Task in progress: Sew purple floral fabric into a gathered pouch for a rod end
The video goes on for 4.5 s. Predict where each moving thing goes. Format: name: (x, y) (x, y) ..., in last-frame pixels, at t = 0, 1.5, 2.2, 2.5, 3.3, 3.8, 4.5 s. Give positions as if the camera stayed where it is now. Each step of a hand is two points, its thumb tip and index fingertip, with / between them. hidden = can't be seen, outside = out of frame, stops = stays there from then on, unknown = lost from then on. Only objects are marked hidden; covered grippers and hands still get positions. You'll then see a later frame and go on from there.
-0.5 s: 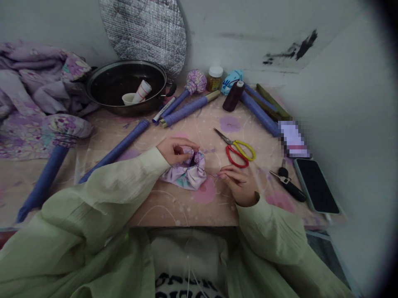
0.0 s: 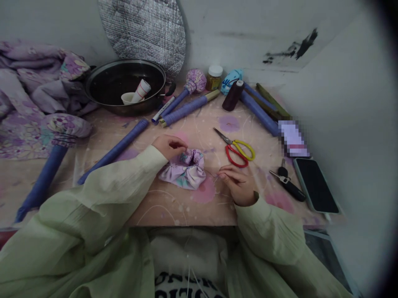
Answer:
small purple floral fabric pouch: (188, 171) (195, 174) stops
needle with dark thread: (212, 175) (213, 177) (210, 180) (212, 181) (222, 187) (225, 189) (221, 188)
left hand: (185, 149)/(187, 149) (194, 168)/(201, 165) (194, 170)/(197, 166) (194, 169)/(196, 163) (192, 168)/(194, 161) (194, 167)/(197, 165) (192, 162)/(200, 155)
right hand: (220, 174)/(216, 176) (222, 177)/(216, 178) (219, 182)/(214, 187) (221, 185)/(217, 188) (246, 197)/(244, 197) (254, 203)/(251, 202) (244, 194)/(239, 194)

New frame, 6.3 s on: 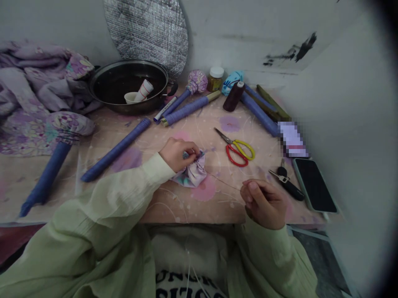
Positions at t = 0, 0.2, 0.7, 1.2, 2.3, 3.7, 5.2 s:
needle with dark thread: (225, 182) (225, 181) (226, 181) (226, 181) (222, 188) (221, 192) (222, 192)
left hand: (195, 156)/(198, 156) (194, 157)/(196, 154) (191, 155)/(196, 150) (194, 165)/(202, 160) (196, 158)/(200, 156) (199, 160)/(203, 166) (194, 167)/(201, 167)
right hand: (251, 185)/(245, 185) (254, 184)/(248, 183) (256, 185)/(250, 185) (256, 190)/(252, 189) (248, 199)/(243, 199) (246, 204)/(239, 204) (249, 209)/(244, 208)

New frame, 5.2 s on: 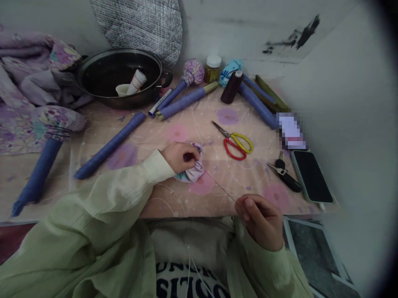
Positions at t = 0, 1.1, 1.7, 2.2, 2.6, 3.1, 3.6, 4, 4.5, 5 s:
left hand: (191, 161)/(198, 161) (193, 162)/(198, 163) (191, 162)/(197, 162) (190, 161)/(193, 157) (189, 160)/(191, 156) (189, 158)/(195, 154) (191, 157)/(194, 156) (190, 158)/(190, 159) (191, 154)/(193, 154) (190, 151)/(195, 152)
right hand: (247, 202)/(242, 201) (243, 201)/(238, 200) (242, 201)/(238, 200) (244, 204)/(237, 204) (243, 206)/(238, 206) (241, 206)/(236, 206) (240, 207)/(234, 206) (240, 206)/(236, 205) (247, 204)/(242, 204) (254, 203)/(249, 202)

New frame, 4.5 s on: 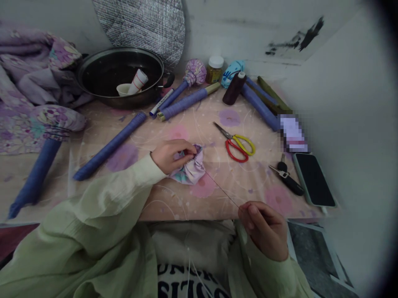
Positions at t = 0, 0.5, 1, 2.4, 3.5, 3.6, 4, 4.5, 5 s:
left hand: (193, 156)/(195, 156) (192, 154)/(197, 154) (202, 164)/(200, 164) (194, 159)/(196, 157) (195, 162)/(199, 160) (195, 162)/(199, 160) (193, 161)/(197, 159) (190, 161)/(192, 157) (189, 159)/(190, 156)
right hand: (250, 208)/(244, 208) (257, 208)/(252, 206) (257, 207)/(252, 206) (253, 207)/(248, 206) (252, 207)/(246, 206) (252, 208)/(246, 206) (251, 208)/(245, 206) (254, 209)/(250, 208) (259, 207)/(255, 206)

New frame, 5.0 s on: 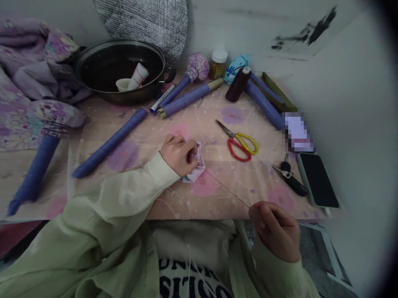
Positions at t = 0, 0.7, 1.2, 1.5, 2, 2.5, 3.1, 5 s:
small purple floral fabric pouch: (195, 169) (195, 169) (195, 169) (195, 169) (195, 169) (195, 168) (187, 169) (176, 160)
needle with dark thread: (228, 190) (230, 190) (232, 191) (234, 190) (234, 189) (236, 188) (206, 126) (182, 171)
left hand: (191, 158)/(192, 154) (189, 157)/(191, 155) (188, 158)/(193, 157) (191, 159)/(194, 160) (191, 162)/(196, 157) (192, 160)/(194, 155) (193, 147)/(191, 144) (175, 187)/(185, 186)
right hand: (262, 208)/(258, 207) (267, 210)/(262, 210) (269, 211)/(267, 210) (279, 209)/(276, 208) (278, 208)/(276, 207) (283, 210)/(281, 208) (221, 98)/(217, 103) unknown

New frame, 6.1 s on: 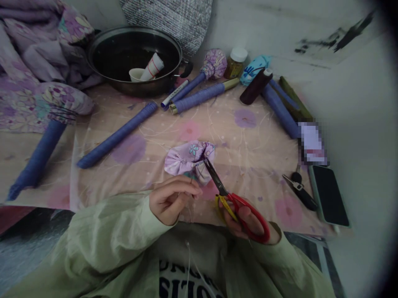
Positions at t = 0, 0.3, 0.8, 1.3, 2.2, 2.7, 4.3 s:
small purple floral fabric pouch: (190, 160) (190, 159) (190, 158) (190, 160) (190, 160) (189, 161) (200, 189)
left hand: (187, 193)/(199, 194) (187, 193)/(198, 192) (186, 191)/(198, 191) (188, 195)/(200, 195) (186, 191)/(196, 191) (185, 191)/(195, 191) (169, 176)/(179, 174)
right hand: (244, 209)/(220, 209) (238, 204)/(218, 207) (233, 202)/(218, 207) (247, 213)/(218, 210) (240, 209)/(218, 212) (239, 207)/(218, 208) unknown

